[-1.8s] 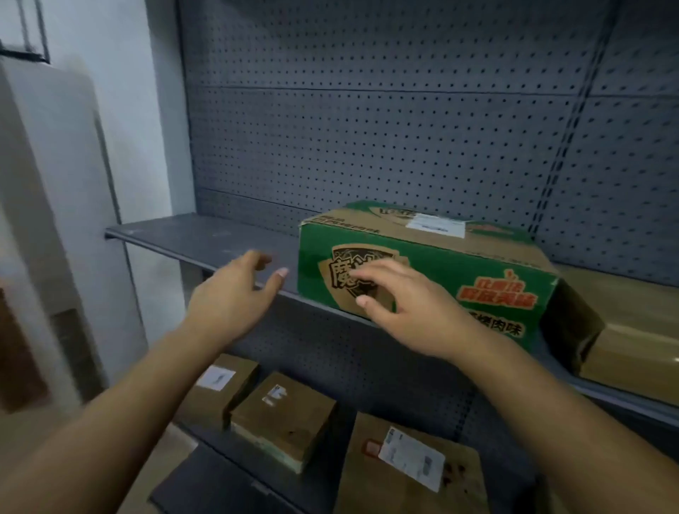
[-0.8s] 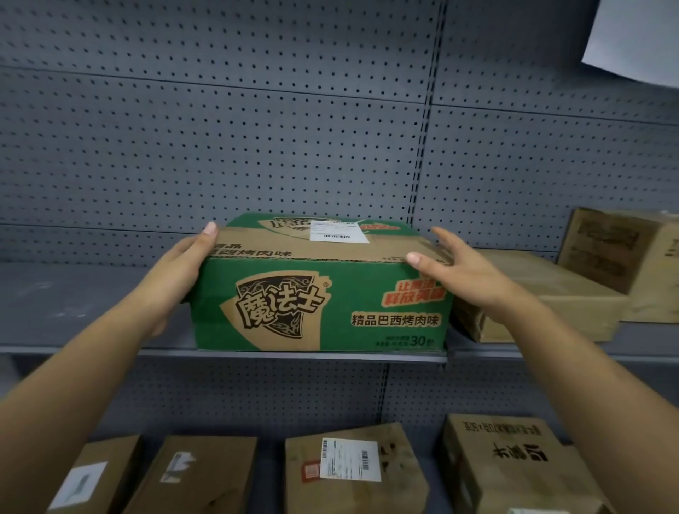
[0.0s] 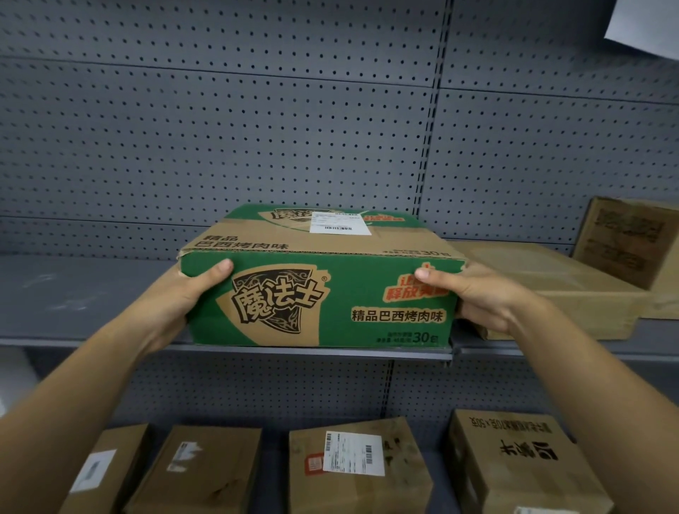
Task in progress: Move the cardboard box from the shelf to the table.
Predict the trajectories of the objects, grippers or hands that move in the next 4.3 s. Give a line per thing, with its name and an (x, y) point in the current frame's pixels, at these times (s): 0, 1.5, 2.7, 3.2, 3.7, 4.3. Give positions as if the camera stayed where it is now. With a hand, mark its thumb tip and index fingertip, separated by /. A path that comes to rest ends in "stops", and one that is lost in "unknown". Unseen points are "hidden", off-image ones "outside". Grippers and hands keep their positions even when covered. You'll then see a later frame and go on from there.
green and brown snack carton: (321, 278) (388, 195) outside hidden hidden hidden
left hand: (236, 269)/(241, 255) (95, 146)/(236, 149) outside outside unknown
right hand: (419, 279)/(413, 273) (645, 274)/(582, 186) unknown

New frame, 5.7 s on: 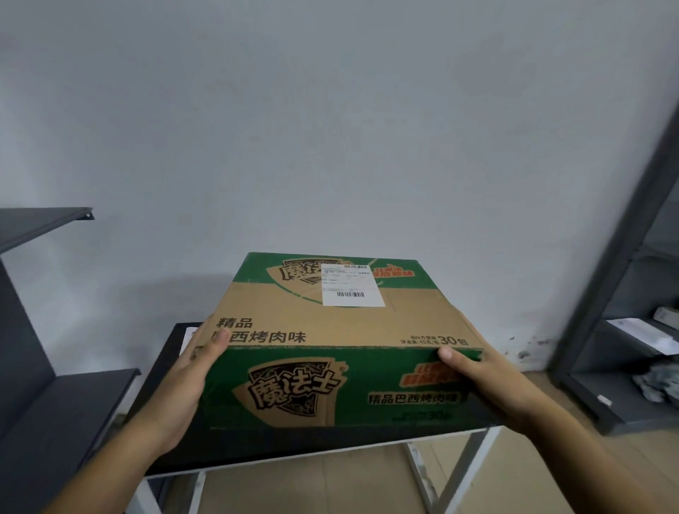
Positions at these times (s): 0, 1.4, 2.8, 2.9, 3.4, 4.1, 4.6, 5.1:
green and brown snack carton: (337, 339) (317, 335) (303, 363) (305, 362) (303, 358) (303, 358) hidden hidden
left hand: (222, 336)/(238, 319) (266, 354)/(254, 353) (259, 400)/(249, 376) (258, 392)/(244, 374) (239, 340)/(232, 330) (136, 323)/(112, 329) outside unknown
right hand: (436, 353)/(430, 334) (367, 331)/(372, 325) (355, 367)/(359, 363) (355, 363)/(360, 356) (328, 332)/(326, 324) (236, 294)/(228, 291) (101, 360)/(83, 356) outside

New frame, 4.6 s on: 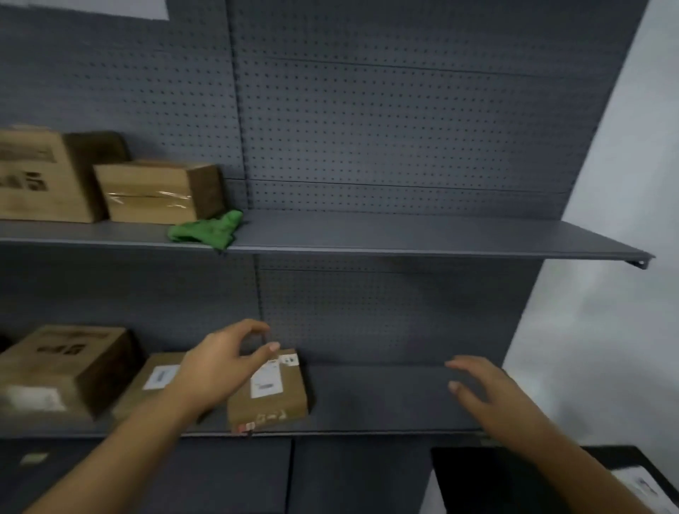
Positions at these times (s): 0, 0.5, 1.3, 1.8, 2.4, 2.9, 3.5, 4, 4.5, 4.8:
left hand: (278, 342)/(272, 328) outside outside outside outside outside outside outside outside outside
right hand: (450, 385)/(444, 368) (207, 353)/(201, 339) outside outside outside outside outside outside outside outside

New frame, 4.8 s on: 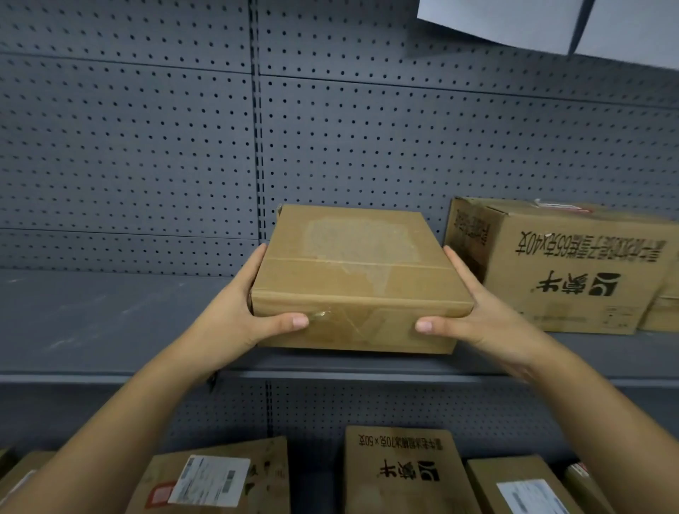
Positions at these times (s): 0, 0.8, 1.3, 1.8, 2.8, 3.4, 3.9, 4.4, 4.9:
flat plain square cardboard box: (359, 278) (434, 289) (494, 284) (678, 308) hidden hidden hidden hidden hidden
left hand: (308, 320)/(277, 236) (372, 336)/(333, 224) (503, 419)/(385, 194) outside/(532, 198) unknown
right hand: (419, 329)/(442, 241) (528, 380)/(571, 255) (654, 421)/outside outside unknown

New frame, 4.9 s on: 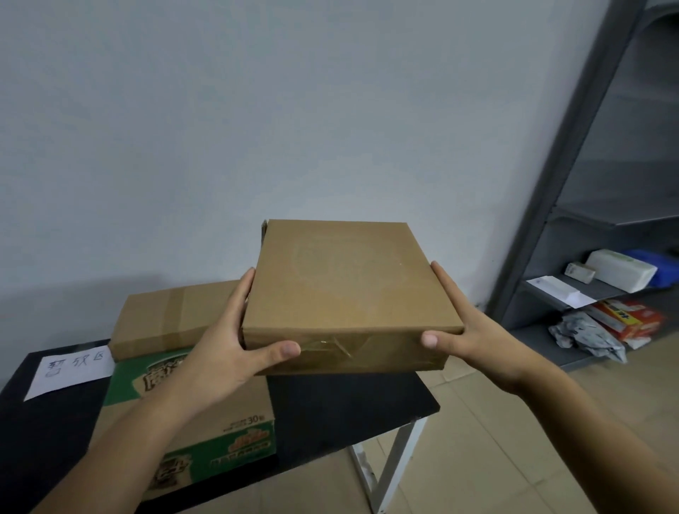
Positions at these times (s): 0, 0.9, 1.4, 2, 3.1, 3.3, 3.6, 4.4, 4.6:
flat plain square cardboard box: (348, 296) (361, 269) (346, 312) (332, 344) (318, 348) (309, 341) stops
left hand: (305, 343)/(256, 257) (322, 284)/(307, 272) (311, 340)/(299, 324) (304, 369)/(287, 356) (298, 370)/(280, 361) (301, 350)/(291, 345) (284, 327)/(281, 324) (118, 318)/(111, 319) (33, 348)/(29, 352)
right hand: (432, 341)/(433, 256) (396, 274)/(396, 255) (376, 318)/(373, 298) (361, 351)/(360, 334) (346, 355)/(346, 339) (346, 337)/(341, 328) (339, 315)/(333, 310) (219, 277)/(211, 275) (166, 280)/(153, 279)

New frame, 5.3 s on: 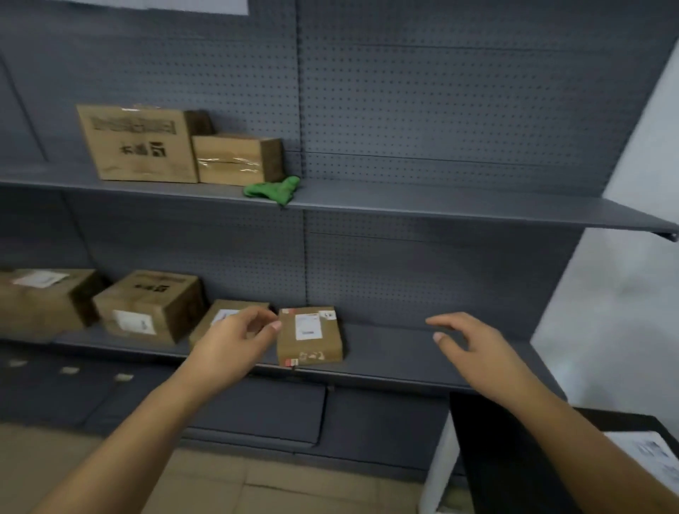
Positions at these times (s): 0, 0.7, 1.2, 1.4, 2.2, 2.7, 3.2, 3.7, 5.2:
brown Mengniu carton with black print and red sticker: (143, 144) (143, 144) (143, 144) (143, 144) (143, 144) (143, 144) (145, 148) (144, 148) (88, 102)
left hand: (278, 321)/(279, 319) (7, 273)/(16, 275) outside outside (32, 163)/(41, 167) (50, 120)/(66, 132) (56, 96)/(83, 110) (80, 116)/(93, 124) outside
right hand: (435, 336)/(424, 323) (188, 260)/(178, 251) (137, 218)/(129, 212) (128, 206)/(121, 200) (130, 167)/(132, 163) (162, 130)/(165, 130) (134, 102)/(177, 96) (135, 120)/(153, 108) (86, 79)/(107, 62)

